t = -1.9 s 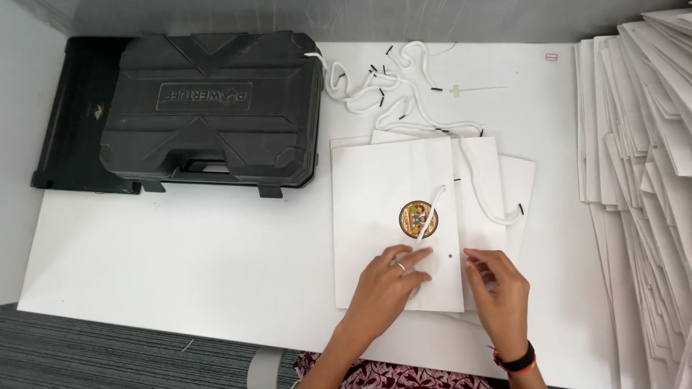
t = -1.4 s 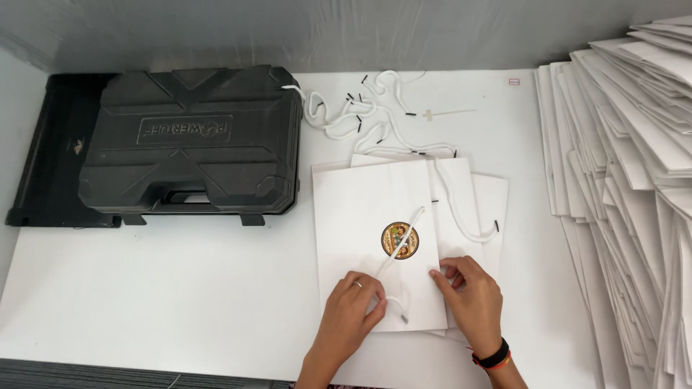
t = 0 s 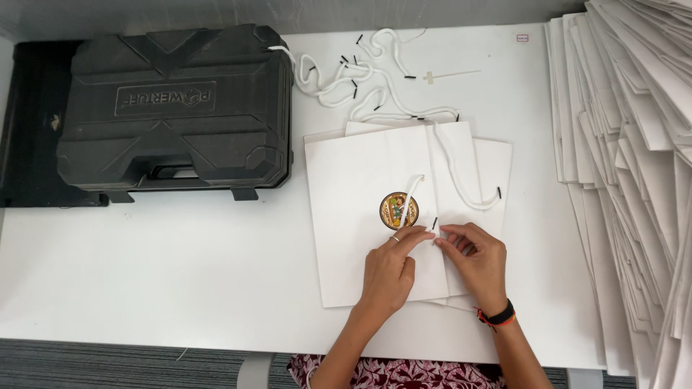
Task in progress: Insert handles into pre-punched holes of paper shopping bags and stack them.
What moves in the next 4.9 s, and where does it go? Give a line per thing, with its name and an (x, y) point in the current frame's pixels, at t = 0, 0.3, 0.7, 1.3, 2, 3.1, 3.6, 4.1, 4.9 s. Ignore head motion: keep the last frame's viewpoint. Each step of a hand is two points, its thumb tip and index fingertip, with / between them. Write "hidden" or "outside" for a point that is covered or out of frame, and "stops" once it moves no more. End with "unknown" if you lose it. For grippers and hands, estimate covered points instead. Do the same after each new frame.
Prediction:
white cord handle with black tips: (404, 218) (400, 223) (401, 221) (394, 220) (396, 220) (387, 218) (346, 239) (379, 209) hidden
left hand: (406, 259)/(429, 237) (444, 259)/(423, 256) (423, 245)/(422, 244) (421, 254)/(425, 248) (428, 250)/(424, 245) (430, 284)/(420, 238) (368, 257)/(354, 258) (410, 253)/(384, 220) (387, 222)/(375, 184)
right hand: (438, 242)/(442, 228) (439, 238)/(444, 226) (446, 236)/(447, 232) (444, 247)/(438, 237) (440, 252)/(432, 244) (448, 242)/(443, 228) (444, 231)/(444, 223) (449, 231)/(432, 215) (406, 253)/(408, 218)

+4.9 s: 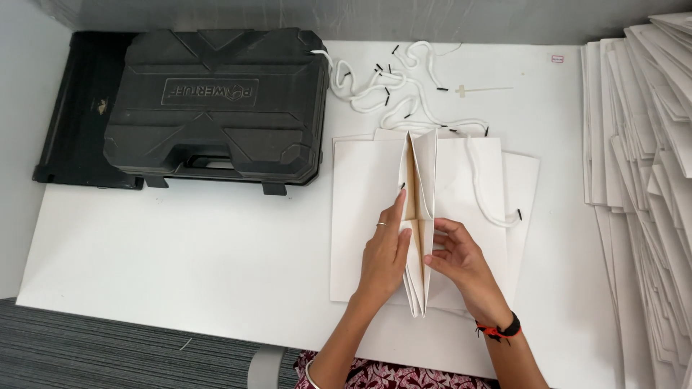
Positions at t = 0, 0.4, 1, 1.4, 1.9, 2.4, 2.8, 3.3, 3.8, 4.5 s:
white cord handle with black tips: hidden hidden (476, 197) (480, 189) (446, 226) (446, 226) (445, 225) (443, 222) (439, 197) (452, 207)
left hand: (407, 226)/(398, 188) (409, 229)/(420, 198) (423, 232)/(398, 202) (428, 237)/(403, 201) (434, 241)/(405, 202) (437, 240)/(406, 201) (438, 240)/(407, 200) (437, 238)/(409, 201) (430, 231)/(409, 199) (431, 236)/(408, 200)
right hand: (424, 257)/(428, 223) (423, 256)/(425, 226) (510, 232)/(506, 213) (500, 236)/(501, 220) (446, 258)/(445, 255) (452, 254)/(453, 243) (451, 253)/(451, 247) (437, 265)/(440, 247) (434, 261)/(438, 235) (447, 169)/(447, 166)

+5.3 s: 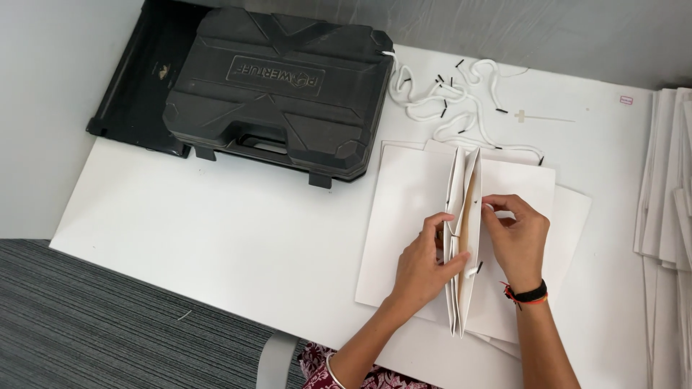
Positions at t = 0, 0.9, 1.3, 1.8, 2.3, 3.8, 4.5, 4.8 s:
white paper bag with round logo: (463, 240) (462, 239) (460, 237) (472, 244) (479, 257) outside outside outside
white cord handle with black tips: hidden hidden hidden (382, 228) (379, 233) outside outside outside
white cord handle with black tips: (483, 229) (479, 231) (475, 231) (561, 238) (581, 271) outside outside outside
left hand: (468, 256)/(448, 216) (470, 256)/(449, 216) (470, 255)/(449, 215) (372, 213)/(374, 197) (360, 214)/(369, 206) unknown
right hand: (487, 206)/(486, 198) (491, 199)/(501, 181) (479, 223)/(475, 207) (578, 232)/(563, 224) (609, 263)/(598, 262) outside outside outside

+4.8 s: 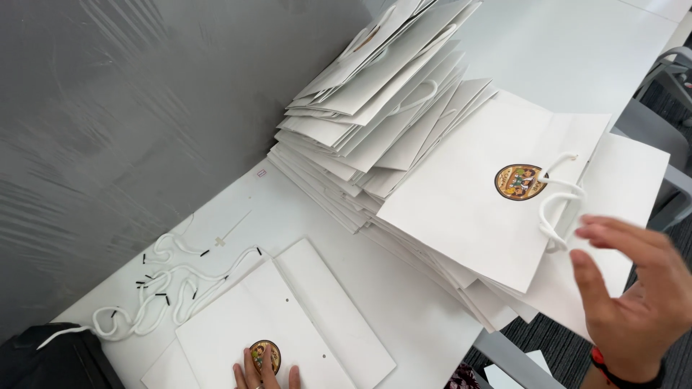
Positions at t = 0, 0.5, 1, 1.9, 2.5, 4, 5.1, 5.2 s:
white paper bag with round logo: (519, 205) (510, 204) (388, 218) stops
white paper bag with round logo: (281, 327) (281, 327) (281, 347) (288, 343) (292, 337) (292, 337) (285, 344) (285, 343)
white cord handle with black tips: (543, 205) (528, 210) (504, 224) hidden hidden hidden hidden hidden
white cord handle with black tips: (581, 197) (563, 200) hidden hidden hidden hidden hidden hidden
white cord handle with black tips: (209, 277) (209, 277) (209, 277) (201, 284) (209, 280) (252, 367) (262, 375) (262, 377)
left hand: (292, 370)/(265, 350) (290, 370)/(261, 349) (290, 365)/(259, 349) (282, 365)/(253, 353) (279, 362)/(253, 351) (268, 309)/(273, 327) (269, 300)/(274, 316) (268, 300)/(273, 317)
right hand: (573, 250)/(595, 232) (459, 288)/(445, 237) (345, 324)/(338, 323) (233, 261)/(233, 258) (239, 260)/(238, 253) (300, 283)/(295, 282) (292, 292)/(278, 284) (288, 296)/(274, 286)

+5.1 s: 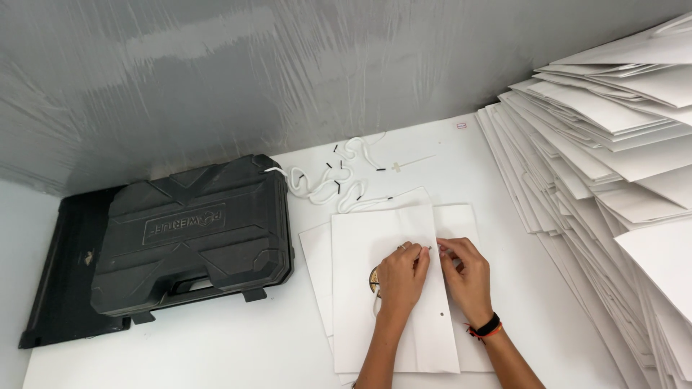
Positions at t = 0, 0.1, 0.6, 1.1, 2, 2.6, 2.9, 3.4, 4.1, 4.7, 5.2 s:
white paper bag with round logo: (402, 290) (402, 289) (409, 291) (407, 290) (407, 276) (407, 284) (407, 285) (402, 278) (403, 280) (415, 283) (407, 280)
white cord handle with black tips: (377, 299) (376, 300) (377, 297) (376, 297) (385, 287) (411, 321) (411, 318) (405, 278) (394, 282) (388, 296) (384, 294)
left hand: (424, 247)/(418, 263) (423, 247)/(416, 263) (421, 246)/(422, 257) (425, 247)/(415, 261) (351, 310)/(354, 330) outside outside (426, 311)/(427, 305) (430, 310)/(432, 306) (431, 325)/(434, 319) (441, 322)/(438, 316)
right hand: (445, 255)/(437, 239) (440, 256)/(433, 239) (437, 262)/(431, 244) (437, 262)/(429, 245) (457, 244)/(454, 243) (449, 247)/(446, 246) (449, 247)/(443, 240) (431, 270)/(431, 236) (439, 306)/(437, 287) (453, 312)/(447, 288) (452, 305)/(444, 284)

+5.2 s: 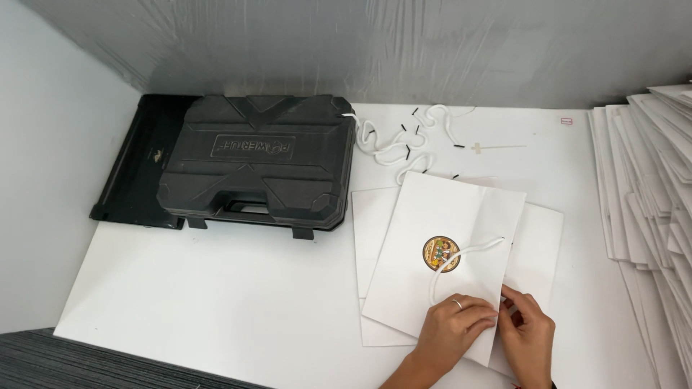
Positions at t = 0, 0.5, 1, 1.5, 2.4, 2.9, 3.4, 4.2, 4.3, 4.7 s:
white cord handle with black tips: (437, 273) (441, 273) (438, 268) (427, 263) (427, 263) (427, 263) hidden hidden hidden hidden
white cord handle with black tips: (400, 175) (400, 175) (400, 175) (400, 175) (400, 175) (400, 175) (395, 174) (555, 240) (555, 256) (545, 262)
left hand: (492, 319)/(491, 312) (487, 313)/(490, 309) (486, 309)/(483, 304) (497, 302)/(478, 264) (438, 286)/(471, 258) (453, 281)/(455, 263) (430, 290)/(452, 273) (444, 262)/(446, 231) (444, 252)/(446, 225) (452, 244)/(446, 228)
right hand: (502, 307)/(500, 283) (501, 305)/(499, 283) (493, 316)/(492, 285) (507, 301)/(507, 270) (468, 288)/(484, 260) (480, 209)/(476, 192) (431, 176)/(419, 172) (519, 245)/(509, 235) (494, 241)/(484, 233) (473, 231)/(466, 223)

